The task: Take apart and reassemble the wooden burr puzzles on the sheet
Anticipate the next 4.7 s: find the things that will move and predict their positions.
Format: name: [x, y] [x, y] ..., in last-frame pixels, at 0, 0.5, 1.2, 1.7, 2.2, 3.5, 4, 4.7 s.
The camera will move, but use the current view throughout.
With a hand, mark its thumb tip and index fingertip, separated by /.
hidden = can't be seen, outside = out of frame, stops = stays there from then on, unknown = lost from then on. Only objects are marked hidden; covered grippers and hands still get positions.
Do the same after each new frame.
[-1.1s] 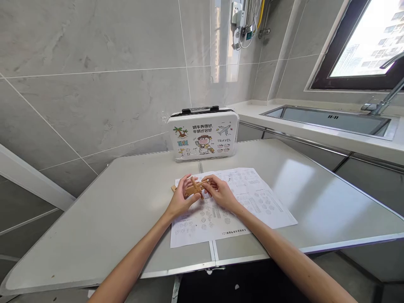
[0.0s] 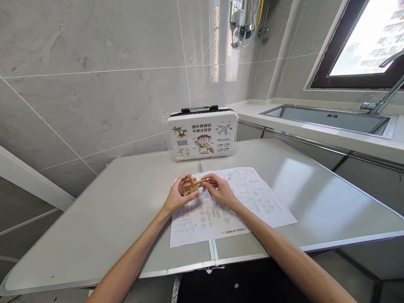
flat notched wooden slat: [199, 182] [199, 183] [203, 173] [200, 183] [203, 183] [207, 179] [214, 198] [206, 193]
flat slotted wooden slat: [192, 184] [192, 185] [201, 174] [197, 184] [197, 188] [196, 189] [199, 196] [199, 198]
flat slotted wooden slat: [186, 189] [187, 189] [201, 197] [199, 199] [200, 199] [198, 199] hidden hidden
left hand: [199, 193]/[192, 176] [199, 192]/[193, 178] [207, 210]/[202, 186] [204, 199]/[192, 173] [203, 198]/[194, 177] [199, 200]/[189, 177] [204, 208]/[200, 184] [192, 190]/[191, 183]
right hand: [203, 183]/[202, 181] [203, 183]/[201, 181] [211, 173]/[211, 173] [207, 177]/[206, 180] [209, 174]/[207, 180] [217, 170]/[213, 175] [209, 183]/[212, 192] [204, 201]/[202, 188]

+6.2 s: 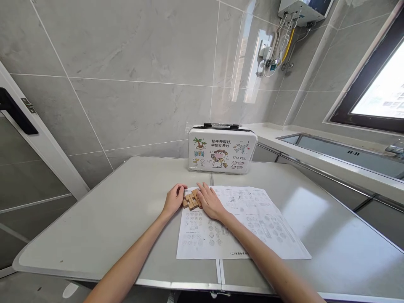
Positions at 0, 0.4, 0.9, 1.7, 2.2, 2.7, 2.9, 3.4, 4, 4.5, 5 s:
flat notched wooden slat: [198, 196] [210, 198] stops
flat slotted wooden slat: [193, 200] [202, 197] stops
flat slotted wooden slat: [190, 203] [197, 197] stops
small wooden block burr puzzle: [186, 203] [187, 201] [187, 201] [187, 201] [190, 202] [190, 201] [189, 200] [190, 199] [214, 199] [227, 197] [228, 195]
left hand: [184, 187]/[187, 188] [175, 185]/[178, 185] [178, 187]/[181, 188] [182, 187]/[185, 190] [190, 190]/[191, 190] [200, 208]/[196, 190] [200, 207]/[196, 190] [198, 207]/[196, 191] [225, 212]/[224, 189] [233, 206]/[227, 189] [233, 203]/[227, 186]
right hand: [198, 192]/[197, 184] [225, 195]/[221, 193] [227, 199]/[224, 203] [229, 207]/[228, 212] [227, 207]/[225, 212] [228, 208]/[224, 212] [228, 208]/[224, 212] [228, 208]/[224, 211] [228, 196]/[219, 201] [233, 193]/[227, 200] [240, 187]/[231, 194]

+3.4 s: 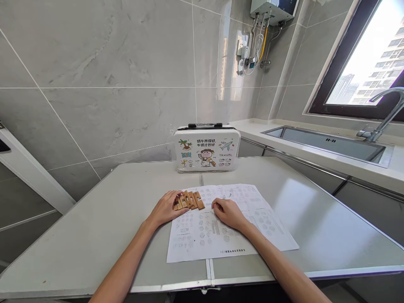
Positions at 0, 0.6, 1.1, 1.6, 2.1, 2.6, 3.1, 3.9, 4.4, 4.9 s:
small wooden block burr puzzle: [180, 203] [202, 200] [215, 196] [216, 194] [218, 195] [214, 198] [213, 196] [213, 192] [216, 196] [216, 195]
left hand: [187, 209]/[185, 194] [212, 212]/[210, 189] [219, 205]/[214, 189] [218, 202]/[213, 186] [220, 205]/[216, 191] [216, 198]/[210, 195] unknown
right hand: [217, 207]/[213, 211] [214, 196]/[206, 201] [218, 193]/[214, 200] [224, 186]/[218, 193] [225, 185]/[219, 192] [214, 198]/[217, 204] [216, 199]/[218, 198] [216, 198]/[220, 202] [222, 189]/[220, 194] [224, 188]/[222, 193]

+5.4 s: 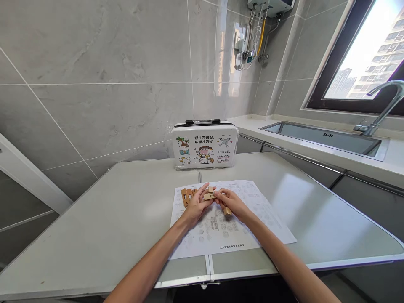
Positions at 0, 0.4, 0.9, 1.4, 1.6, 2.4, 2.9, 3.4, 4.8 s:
small wooden block burr puzzle: [211, 195] [213, 194] [212, 194] [213, 195] [216, 195] [206, 188] [204, 187] [209, 190] [208, 188]
left hand: [214, 200]/[211, 183] [216, 198]/[213, 184] [213, 193]/[213, 187] [215, 195]/[213, 187] [223, 206]/[216, 186] [212, 193]/[204, 181] [209, 191]/[202, 182] [213, 195]/[205, 182] [213, 193]/[205, 183]
right hand: [215, 191]/[218, 199] [216, 188]/[220, 199] [216, 188]/[220, 202] [216, 187]/[222, 202] [219, 185]/[223, 200] [223, 182]/[225, 194] [225, 188]/[227, 186] [218, 190]/[215, 189] [220, 188]/[218, 187]

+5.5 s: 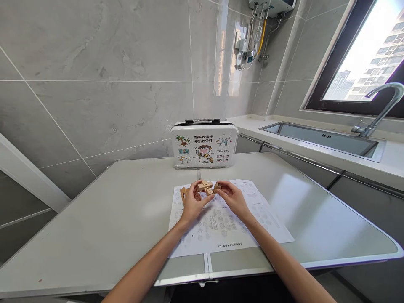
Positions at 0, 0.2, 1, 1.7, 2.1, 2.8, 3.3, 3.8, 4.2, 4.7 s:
flat notched wooden slat: [198, 196] [198, 196] [198, 196] [198, 196] [198, 196] [198, 196] [198, 196] [198, 196] [214, 200] [216, 199]
flat slotted wooden slat: [183, 194] [183, 194] [183, 194] [183, 194] [183, 194] hidden hidden hidden [200, 197] [201, 196]
small wooden block burr puzzle: [208, 188] [208, 189] [210, 194] [211, 194] [222, 183] [243, 183] stops
left hand: [214, 195]/[204, 182] [215, 197]/[206, 182] [218, 205]/[212, 187] [217, 205]/[211, 185] [212, 202]/[207, 182] [207, 200]/[201, 190] [209, 202]/[203, 190] [191, 187]/[191, 188] [194, 189]/[197, 187] [202, 195]/[196, 200]
right hand: [216, 190]/[217, 183] [216, 190]/[215, 185] [215, 193]/[212, 189] [217, 188]/[219, 201] [225, 180]/[226, 191] [242, 178]/[242, 185] [237, 177]/[237, 186] [221, 185]/[225, 191] [214, 193]/[216, 194] [210, 207]/[214, 188]

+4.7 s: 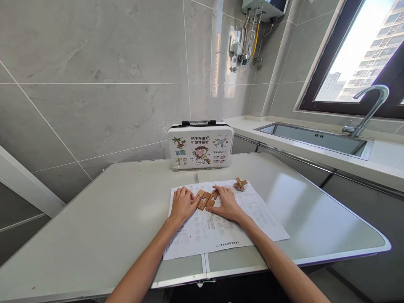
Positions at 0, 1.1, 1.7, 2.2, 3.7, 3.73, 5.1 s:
flat notched wooden slat: [212, 199] [210, 190] [207, 194] [206, 195] [207, 188] stops
flat slotted wooden slat: [198, 197] [198, 185] [201, 184] [203, 186] [210, 193] stops
left hand: [200, 196]/[194, 201] [197, 186]/[200, 188] [198, 187]/[202, 183] [200, 190]/[205, 184] [206, 199]/[213, 189] [206, 199]/[213, 190] [205, 190]/[208, 189]
right hand: [207, 208]/[212, 189] [212, 197]/[210, 189] [209, 199]/[210, 199] [208, 199]/[210, 201] [210, 196]/[211, 201] [210, 196]/[211, 200] [210, 196]/[208, 196]

